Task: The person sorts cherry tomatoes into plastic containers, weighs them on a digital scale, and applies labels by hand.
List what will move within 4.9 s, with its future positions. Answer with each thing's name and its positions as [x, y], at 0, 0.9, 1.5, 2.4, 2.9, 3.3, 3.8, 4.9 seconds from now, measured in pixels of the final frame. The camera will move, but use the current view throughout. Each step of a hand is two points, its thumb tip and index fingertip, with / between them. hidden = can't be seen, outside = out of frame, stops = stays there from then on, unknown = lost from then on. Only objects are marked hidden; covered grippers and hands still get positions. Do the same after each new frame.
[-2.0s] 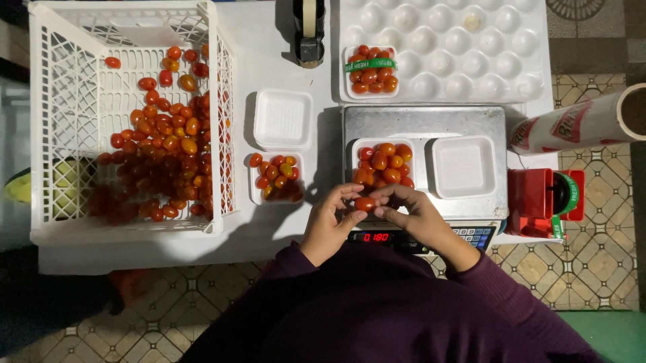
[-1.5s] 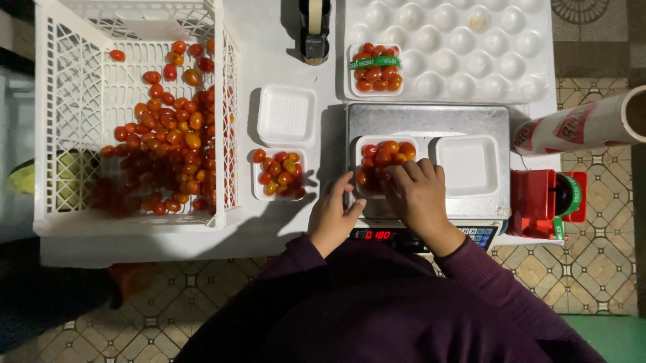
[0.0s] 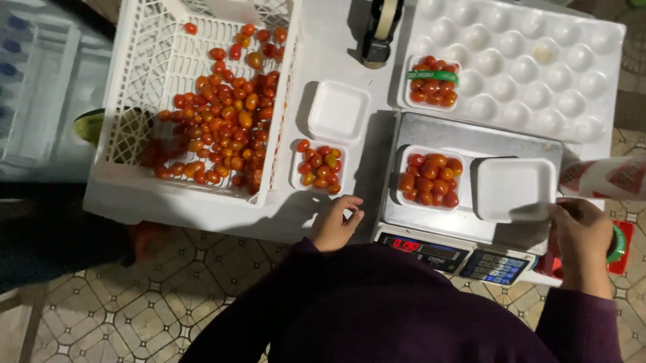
empty white foam tray: [515, 190] [340, 115] stops
large red cherry tomato: hidden hidden hidden [354, 220] [421, 218] [478, 199] [463, 194] [456, 195]
left hand: [361, 213]/[361, 204] [290, 235]/[288, 225] [253, 237]/[255, 228] [291, 225]/[293, 218] stops
right hand: [550, 206]/[555, 205] [355, 121]/[363, 101] [297, 164]/[300, 163] [362, 217]/[354, 210] [432, 230]/[422, 210] [483, 210]/[482, 193] [466, 203]/[463, 188] [480, 195]/[478, 187]

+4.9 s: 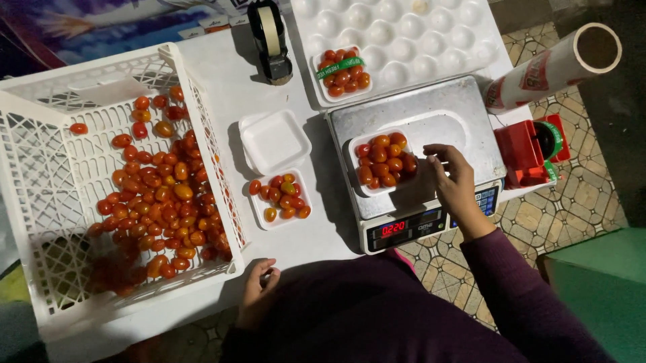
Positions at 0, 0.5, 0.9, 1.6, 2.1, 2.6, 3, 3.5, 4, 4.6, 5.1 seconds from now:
foam tray of red and yellow tomatoes: [281, 199] [281, 199] [281, 199] [281, 199] [281, 199] [278, 199] [292, 204] [322, 227] [464, 147] [450, 133] [452, 135]
left hand: [276, 271]/[276, 261] [276, 276]/[276, 266] [275, 276]/[275, 266] [273, 276]/[273, 267] [269, 280]/[270, 269] [266, 291]/[264, 281] [264, 289]/[262, 280] [276, 279]/[275, 269] [308, 266]/[304, 258] [322, 269]/[315, 260] [329, 267]/[320, 258]
right hand: [430, 157]/[425, 150] [450, 154]/[448, 145] [445, 158]/[442, 149] [441, 162]/[439, 153] [318, 197]/[312, 185] [314, 200]/[304, 190] [322, 209]/[315, 199] [353, 222]/[351, 213] [496, 150]/[496, 140] [494, 130]/[485, 119] [438, 117]/[435, 103]

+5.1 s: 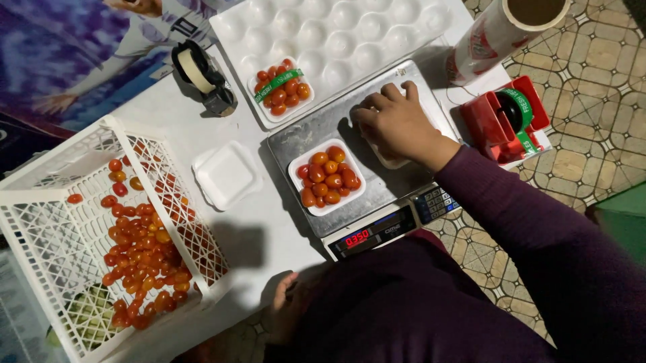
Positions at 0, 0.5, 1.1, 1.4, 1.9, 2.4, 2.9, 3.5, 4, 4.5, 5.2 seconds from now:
white plastic crate of cherry tomatoes: [109, 240] [109, 240] [109, 240] [109, 240] [109, 240] [109, 240] [109, 240] [119, 245] [133, 251] [133, 251] [123, 253]
left hand: [301, 285]/[296, 275] [304, 288]/[302, 277] [307, 282]/[305, 273] [308, 283]/[306, 272] [312, 286]/[309, 276] [315, 290]/[313, 281] outside/[159, 360] [81, 348]/[77, 342] [102, 352]/[99, 338] [98, 340]/[103, 325] [86, 343]/[93, 327]
right hand: [362, 128]/[355, 113] [394, 159]/[380, 144] [470, 119]/[480, 100] [474, 121]/[480, 108] [432, 149]/[442, 142] [439, 148]/[450, 131] [309, 218]/[303, 204] [192, 289]/[199, 263] [220, 274]/[220, 258] [236, 279]/[236, 266] [231, 279]/[231, 268]

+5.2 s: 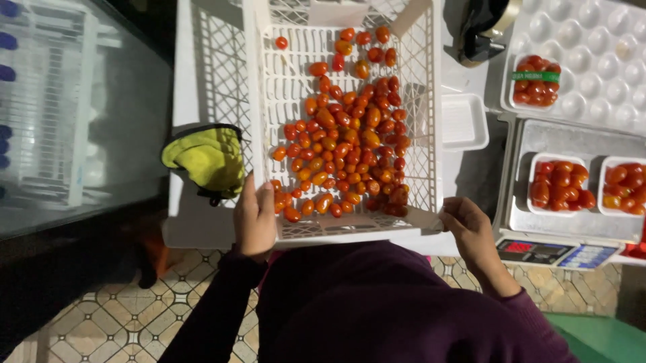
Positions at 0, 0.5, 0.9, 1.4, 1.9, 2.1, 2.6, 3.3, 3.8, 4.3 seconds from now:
green and black cloth: [205, 160] [205, 160] [205, 160] [205, 160] [205, 160] [219, 166] [226, 174] [267, 193] [276, 187] [264, 178]
orange-red cherry tomato: hidden hidden hidden hidden hidden hidden hidden [333, 138] [371, 166] hidden
left hand: [265, 185]/[260, 171] [263, 184]/[258, 171] [263, 183]/[258, 172] [263, 183]/[258, 171] [190, 144]/[144, 124] [212, 171]/[191, 160] [202, 184]/[207, 163] [282, 201]/[283, 189] [304, 192]/[311, 178] [267, 193]/[269, 176]
right hand: [441, 215]/[440, 204] [401, 146]/[399, 146] [389, 152]/[388, 136] [405, 166]/[397, 154] [395, 186]/[383, 172] [402, 193]/[395, 178] [400, 193]/[395, 183] [327, 143]/[327, 132] [380, 166]/[371, 154] [374, 182]/[372, 175]

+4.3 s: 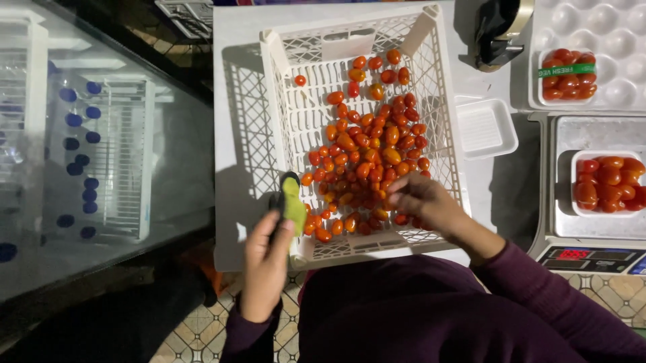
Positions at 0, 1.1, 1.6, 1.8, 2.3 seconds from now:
green and black cloth: [290, 207] [307, 220] [299, 234] [302, 235] [309, 226]
yellow-orange cherry tomato: hidden [351, 219] [370, 217] [368, 219] [363, 224]
left hand: [289, 222]/[292, 205] [344, 238]/[336, 212] [361, 226]/[351, 218] [371, 235]/[360, 214] [357, 233]/[355, 215]
right hand: [393, 201]/[391, 194] [349, 217]/[351, 211] [380, 221]/[368, 211] [378, 228]/[370, 218] [367, 224]/[364, 216]

